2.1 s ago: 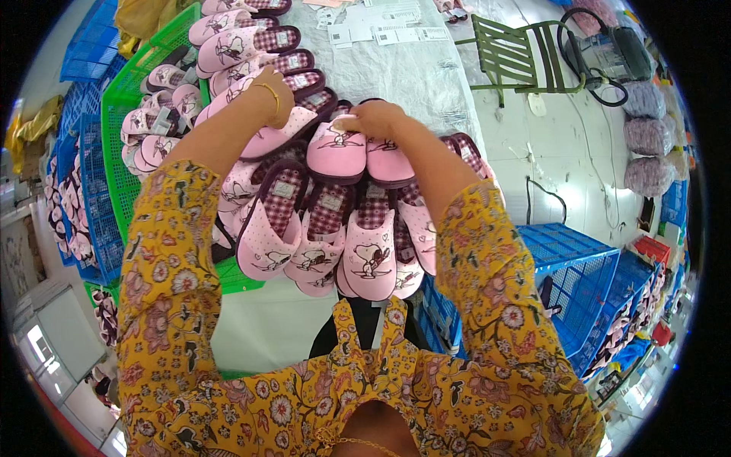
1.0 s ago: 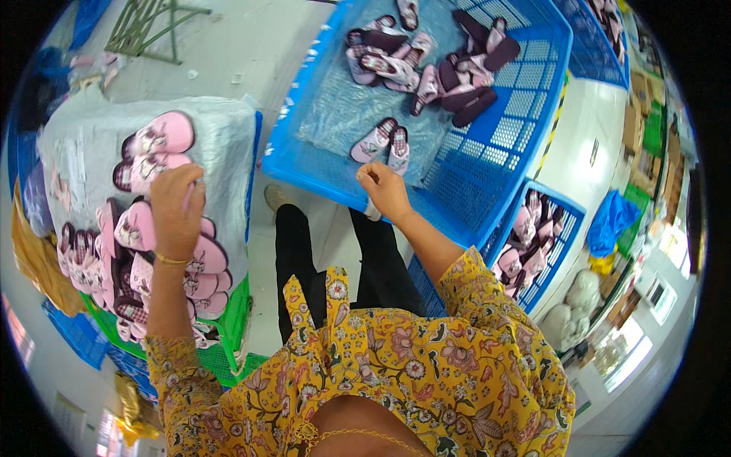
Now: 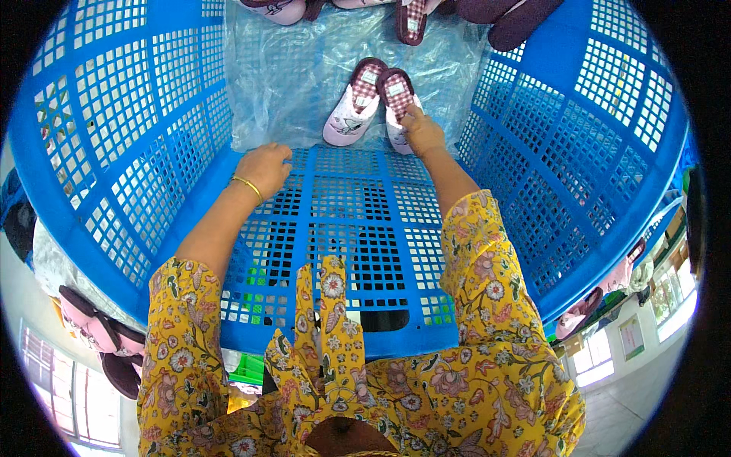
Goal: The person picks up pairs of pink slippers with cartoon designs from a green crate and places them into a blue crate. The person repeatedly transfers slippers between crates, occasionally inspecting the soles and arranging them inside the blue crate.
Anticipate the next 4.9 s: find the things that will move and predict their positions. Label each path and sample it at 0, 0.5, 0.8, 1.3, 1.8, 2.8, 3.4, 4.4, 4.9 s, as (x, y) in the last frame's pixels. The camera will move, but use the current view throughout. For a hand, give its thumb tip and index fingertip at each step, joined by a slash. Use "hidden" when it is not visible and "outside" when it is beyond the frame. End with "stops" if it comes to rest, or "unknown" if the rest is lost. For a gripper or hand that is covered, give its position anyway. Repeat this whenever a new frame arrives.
pink cartoon slipper: (354, 104) (354, 104) (354, 104) (354, 104) (354, 104) (297, 128) (226, 122) (206, 121) (203, 116)
pink cartoon slipper: (412, 17) (412, 17) outside (364, 47) (314, 84) (223, 130) (163, 145) (139, 152) (112, 168)
pink cartoon slipper: outside outside outside outside outside (300, 4) (346, 79) (367, 71) (367, 84)
pink cartoon slipper: outside outside outside outside outside outside outside (319, 72) (328, 74)
left hand: (286, 167)/(285, 158) (300, 156)/(299, 147) (284, 158)/(284, 148) (289, 145)/(289, 139) (305, 122)/(311, 105) (269, 166)/(279, 160) (206, 181)/(214, 177) (193, 183)/(202, 175) (201, 174)/(208, 159)
right hand: (408, 128)/(403, 124) (396, 90)/(413, 79) outside/(414, 2) (384, 89)/(383, 75) (330, 119)/(326, 107) (329, 8)/(333, 5) (341, 87)/(357, 84) (329, 80)/(337, 71) (342, 102)/(343, 87)

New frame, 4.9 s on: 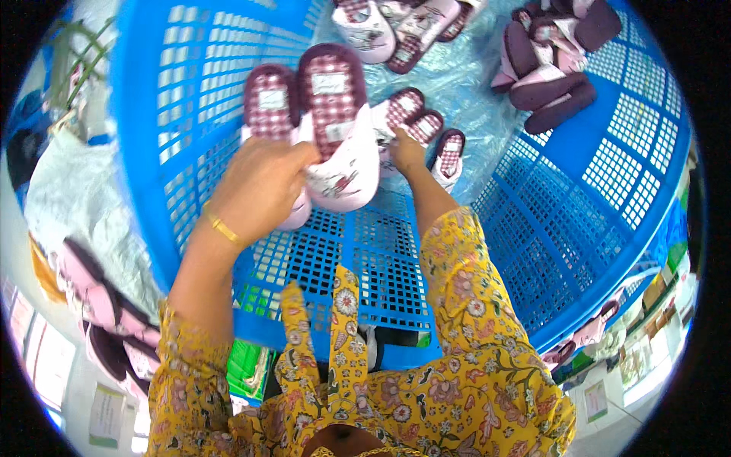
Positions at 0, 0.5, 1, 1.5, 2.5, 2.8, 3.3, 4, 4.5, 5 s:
pink cartoon slipper: (339, 128) outside hidden (75, 367) (91, 320) (79, 346) hidden hidden hidden hidden
pink cartoon slipper: (272, 137) (166, 419) (95, 441) (71, 354) (86, 309) (75, 327) hidden hidden hidden hidden
pink cartoon slipper: (416, 135) (410, 190) (379, 363) (160, 424) (94, 296) (71, 329) hidden hidden hidden hidden
pink cartoon slipper: (392, 118) (478, 261) (298, 450) (97, 412) (90, 308) (87, 304) hidden hidden hidden hidden
pink cartoon slipper: (364, 31) (364, 31) (364, 31) (364, 31) (364, 31) (364, 31) (364, 31) (364, 31) (338, 49) (349, 103)
left hand: (303, 175)/(311, 164) outside (112, 447)/(105, 443) (74, 348)/(75, 346) (92, 307)/(93, 303) (78, 325)/(74, 317) (114, 355)/(108, 351) (324, 198)/(329, 185) (348, 233)/(354, 208) (351, 250)/(362, 222)
right hand: (391, 144)/(394, 131) (502, 217)/(508, 196) (441, 386)/(456, 359) (116, 433)/(116, 416) (80, 292)/(85, 273) (59, 322)/(61, 307) (252, 352)/(262, 340) (417, 76)/(413, 76) (363, 64)/(360, 62) (435, 55)/(450, 57)

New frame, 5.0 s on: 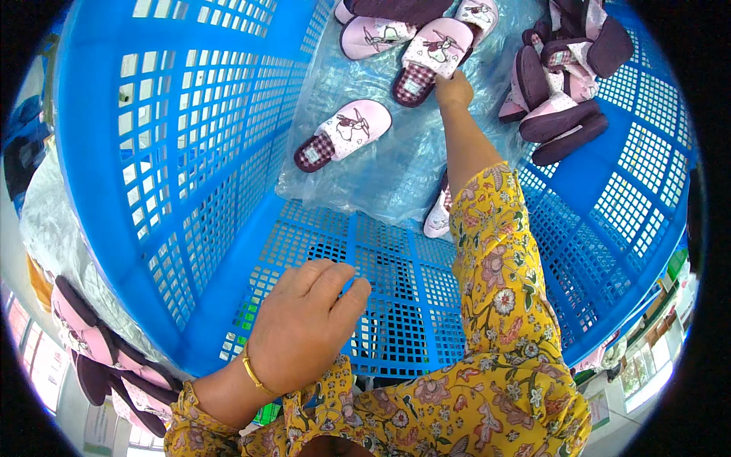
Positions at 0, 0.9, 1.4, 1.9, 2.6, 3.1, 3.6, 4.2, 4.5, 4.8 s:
pink cartoon slipper: (432, 61) (386, 155) (396, 159) (396, 159) (396, 159) (398, 159) (399, 156) (499, 250) (515, 287) (548, 285)
pink cartoon slipper: (559, 118) (559, 118) (557, 115) (518, 159) (423, 181) (431, 174) (433, 168) (515, 217) (542, 270) (570, 269)
pink cartoon slipper: (377, 37) (377, 37) (377, 37) (377, 37) (377, 37) (377, 37) (377, 37) (377, 37) (392, 38) (413, 85)
left hand: (351, 313)/(362, 288) (356, 272)/(362, 254) (353, 283)/(366, 258) (352, 287)/(366, 260) (352, 284)/(366, 261) (339, 213)/(339, 198) (332, 148)/(320, 139) (358, 77)/(364, 58) (373, 39)/(392, 28) (397, 57)/(399, 51)
right hand: (434, 78)/(449, 78) (375, 179)/(387, 174) (498, 97)/(523, 126) (494, 198)/(496, 194) (447, 163)/(458, 156) (386, 165)/(394, 169) (384, 171)/(404, 174) (490, 261)/(490, 251) (511, 314)/(516, 298) (544, 309)/(545, 293)

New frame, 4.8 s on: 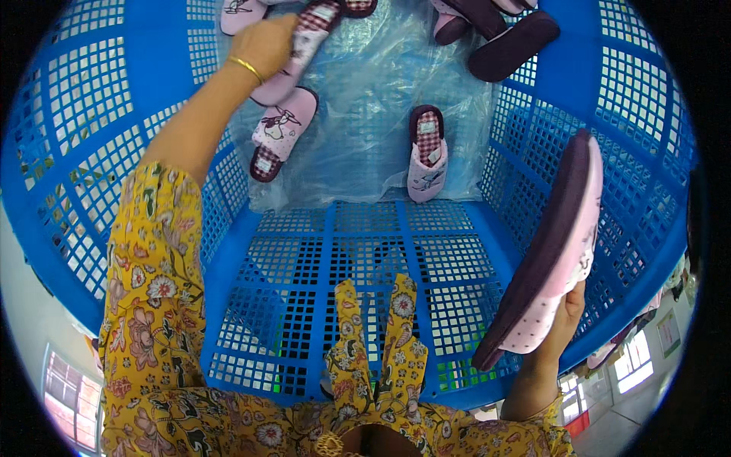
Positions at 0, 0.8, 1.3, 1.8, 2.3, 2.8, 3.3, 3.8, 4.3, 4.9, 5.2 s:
pink cartoon slipper: (282, 133) (282, 133) (283, 130) (282, 173) (137, 446) (163, 453) (176, 404) (180, 401) (175, 398) (153, 412) hidden
pink cartoon slipper: (543, 251) (573, 249) (575, 248) (483, 306) outside outside outside outside (158, 431) hidden hidden
pink cartoon slipper: (583, 217) (580, 309) (583, 306) (560, 217) outside outside (134, 453) (152, 430) (173, 389) (185, 411) hidden
pink cartoon slipper: (296, 55) (325, 127) (320, 140) (345, 222) outside outside (184, 416) (186, 413) (180, 408) (179, 431) hidden
left hand: (286, 32)/(288, 24) (308, 146)/(317, 151) (290, 147)/(286, 147) (310, 205)/(307, 196) (185, 456)/(172, 446) (167, 453)/(172, 446) (176, 405)/(172, 397) (174, 401)/(170, 395) (173, 400)/(169, 395) (160, 420)/(148, 415) (241, 399)/(221, 391)
right hand: (556, 277)/(557, 253) (579, 295)/(574, 267) (580, 289)/(575, 261) (523, 261)/(521, 246) (458, 400)/(475, 374) (215, 456)/(213, 448) outside/(148, 453) (151, 431)/(150, 432) (155, 386)/(158, 384) (285, 362)/(285, 355) (456, 280)/(460, 274)

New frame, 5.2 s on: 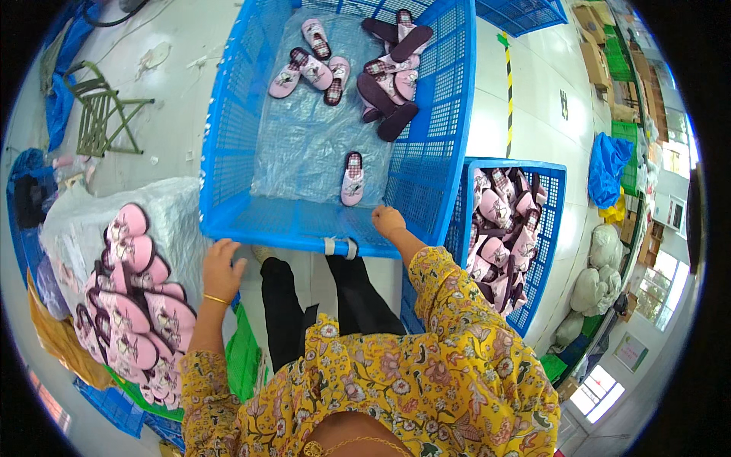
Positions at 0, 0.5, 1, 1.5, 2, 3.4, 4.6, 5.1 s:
pink cartoon slipper: (353, 179) (353, 179) (352, 175) (308, 155) (308, 155) (308, 155) (308, 155) (307, 161)
pink cartoon slipper: (397, 121) (397, 121) (397, 121) (397, 121) (391, 135) (331, 154) stops
pink cartoon slipper: (377, 95) (377, 95) (377, 95) (377, 95) (377, 95) (296, 142) (288, 149) (286, 153)
left hand: (243, 267)/(236, 246) (282, 252)/(286, 232) (280, 253)/(286, 237) (286, 252)/(285, 242) (285, 259)/(285, 245) (288, 251)/(288, 243) (285, 172)/(287, 155) (290, 168)/(297, 156)
right hand: (373, 215)/(375, 216) (373, 224)/(375, 222) (352, 186)/(351, 181) (375, 138)/(396, 139) (388, 143)/(394, 146) (288, 155)/(289, 152) (328, 145)/(335, 130) (376, 116)/(388, 119)

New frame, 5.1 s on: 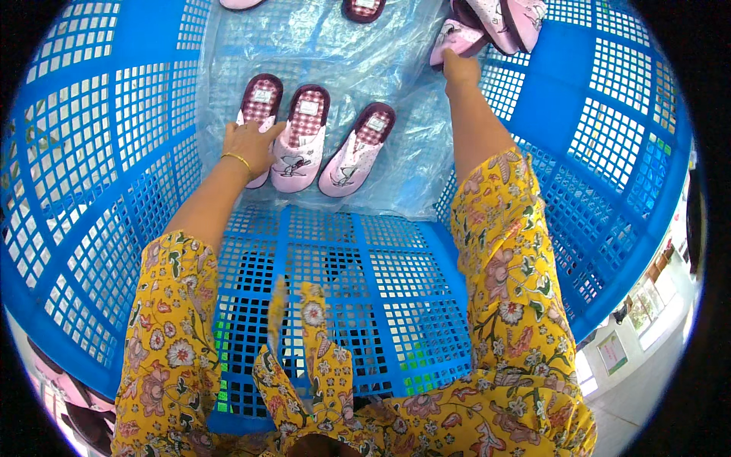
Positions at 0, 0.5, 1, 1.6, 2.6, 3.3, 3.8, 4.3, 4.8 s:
pink cartoon slipper: (299, 139) (302, 142) (254, 152) (234, 236) hidden (114, 441) (114, 412) (104, 449) hidden
pink cartoon slipper: (358, 150) (358, 150) (358, 150) (361, 145) (349, 445) (106, 456) (123, 387) (118, 358) (118, 358)
pink cartoon slipper: (257, 123) (259, 125) (191, 161) (155, 245) hidden (102, 443) (100, 412) hidden hidden
pink cartoon slipper: (459, 42) (428, 115) (425, 101) (324, 143) outside hidden (115, 437) (114, 423) (114, 423)
left hand: (268, 150)/(282, 124) (277, 157)/(282, 150) (230, 187)/(224, 179) (217, 291)/(209, 280) unknown
right hand: (441, 53)/(460, 63) (434, 158)/(442, 152) (412, 127)/(422, 118) (344, 162)/(339, 146) outside unknown

